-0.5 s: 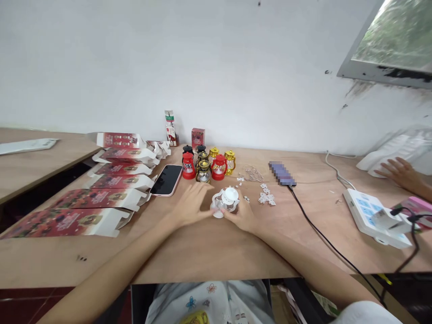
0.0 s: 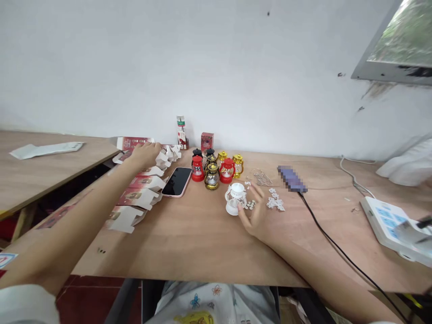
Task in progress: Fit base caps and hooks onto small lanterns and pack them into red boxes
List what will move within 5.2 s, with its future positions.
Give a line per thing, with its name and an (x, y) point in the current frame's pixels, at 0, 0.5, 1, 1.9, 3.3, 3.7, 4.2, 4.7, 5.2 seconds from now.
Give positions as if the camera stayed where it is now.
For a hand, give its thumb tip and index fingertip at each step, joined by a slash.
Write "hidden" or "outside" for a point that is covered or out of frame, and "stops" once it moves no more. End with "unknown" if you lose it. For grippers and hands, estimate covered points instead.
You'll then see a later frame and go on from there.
red printed cardboard box: (138, 158) (162, 164) (202, 174) (216, 191) (217, 204) (218, 205) (217, 207) (211, 208) (211, 211)
right hand: (238, 207)/(248, 189) (233, 222)/(232, 217) (228, 226)/(231, 212) (226, 225)/(226, 221) (230, 223)/(234, 224) (238, 213)/(230, 205) (238, 216)/(236, 208) (237, 217)/(228, 211) (227, 222)/(231, 219)

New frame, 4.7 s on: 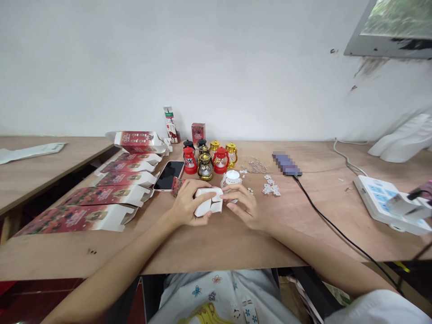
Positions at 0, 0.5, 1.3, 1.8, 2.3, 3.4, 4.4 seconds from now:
small white lantern: (232, 182) (232, 182) (232, 182) (232, 182) (231, 184) (213, 161) hidden
red printed cardboard box: (200, 197) (201, 200) (205, 206) (208, 185) (207, 182) (209, 184) (210, 184)
left hand: (210, 210)/(217, 194) (215, 217)/(220, 203) (216, 238)/(220, 221) (209, 194)/(190, 165) (216, 196)/(195, 160) (217, 197)/(194, 172) (215, 197)/(209, 170)
right hand: (231, 205)/(221, 200) (221, 211)/(225, 207) (222, 232)/(211, 200) (216, 219)/(210, 213) (223, 200)/(226, 189) (219, 149)/(230, 138) (220, 162)/(214, 163)

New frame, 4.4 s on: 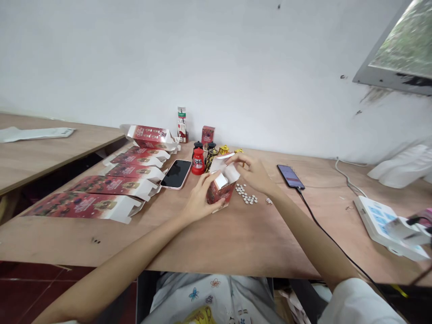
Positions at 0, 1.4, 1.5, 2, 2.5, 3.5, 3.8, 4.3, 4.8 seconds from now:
red printed cardboard box: (221, 186) (233, 178) (242, 140) (220, 135) stops
bronze lantern with black base: (213, 170) (213, 170) (213, 170) (213, 170) (213, 170) (207, 183) (205, 184) (208, 186) (212, 188)
left hand: (223, 200)/(221, 173) (222, 213)/(221, 189) (221, 209)/(220, 191) (222, 211)/(223, 191) (224, 213)/(224, 192) (224, 190)/(220, 179) (219, 189)/(211, 176) (221, 190)/(214, 177) (220, 193)/(220, 177)
right hand: (233, 166)/(228, 166) (235, 183)/(230, 148) (243, 151)/(252, 109) (221, 137)/(221, 126) (214, 139)/(205, 135) (218, 204)/(216, 201) (248, 202)/(248, 191) (258, 192)/(262, 183) (255, 188)/(253, 182)

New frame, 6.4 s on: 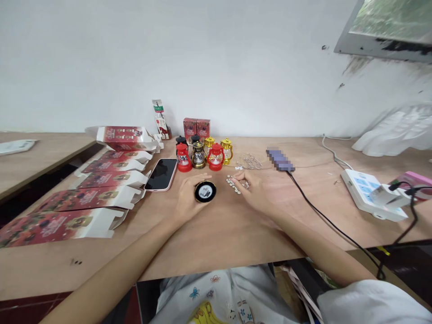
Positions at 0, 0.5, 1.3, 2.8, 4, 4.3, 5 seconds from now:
bronze lantern with black base: (205, 192) (213, 197) (208, 192) (209, 192) (212, 194) stops
silver button battery: (233, 178) (214, 197) hidden hidden hidden hidden hidden
silver button battery: hidden hidden hidden (235, 179) (224, 184) (216, 195) (215, 197)
left hand: (212, 195)/(208, 180) (217, 198)/(216, 187) (215, 194)/(213, 183) (215, 195)/(211, 183) (217, 197)/(214, 186) stops
right hand: (235, 181)/(235, 184) (217, 199)/(214, 202) (233, 187)/(234, 187) (235, 180)/(234, 183) (224, 185)/(226, 186) (220, 195)/(217, 197) (217, 196)/(218, 197)

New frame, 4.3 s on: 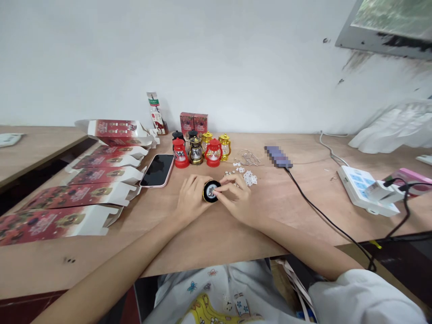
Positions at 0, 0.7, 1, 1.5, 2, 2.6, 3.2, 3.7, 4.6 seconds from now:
left hand: (217, 194)/(213, 183) (217, 194)/(214, 184) (218, 194)/(214, 184) (217, 196)/(216, 186) (208, 189)/(206, 178) stops
right hand: (217, 191)/(215, 193) (215, 192)/(215, 193) (216, 192)/(216, 194) (216, 193)/(218, 192) (247, 174)/(244, 171) (246, 175)/(243, 168) (246, 175)/(239, 173) unknown

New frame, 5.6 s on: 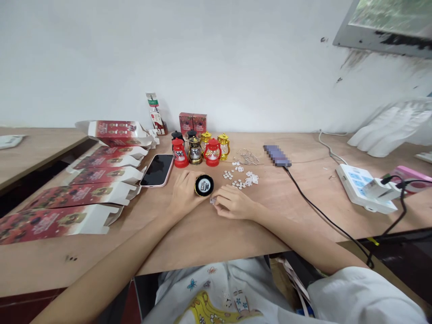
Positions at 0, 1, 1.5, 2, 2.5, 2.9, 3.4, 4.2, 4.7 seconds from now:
bronze lantern with black base: (204, 185) (204, 185) (204, 185) (204, 186) (205, 187) (210, 192) (211, 192) (213, 194) (212, 196)
small white base cap: (213, 202) (189, 218) (195, 219) (200, 214) (203, 212) (213, 191) (212, 192) stops
left hand: (208, 187)/(205, 177) (208, 187)/(204, 177) (206, 186)/(204, 177) (205, 186)/(204, 177) (207, 187)/(205, 178) (215, 194)/(212, 183) stops
right hand: (217, 204)/(217, 208) (208, 213)/(201, 213) (196, 224)/(200, 221) (201, 221)/(203, 217) (209, 211)/(203, 211) (220, 190)/(216, 189) (216, 190)/(215, 191) stops

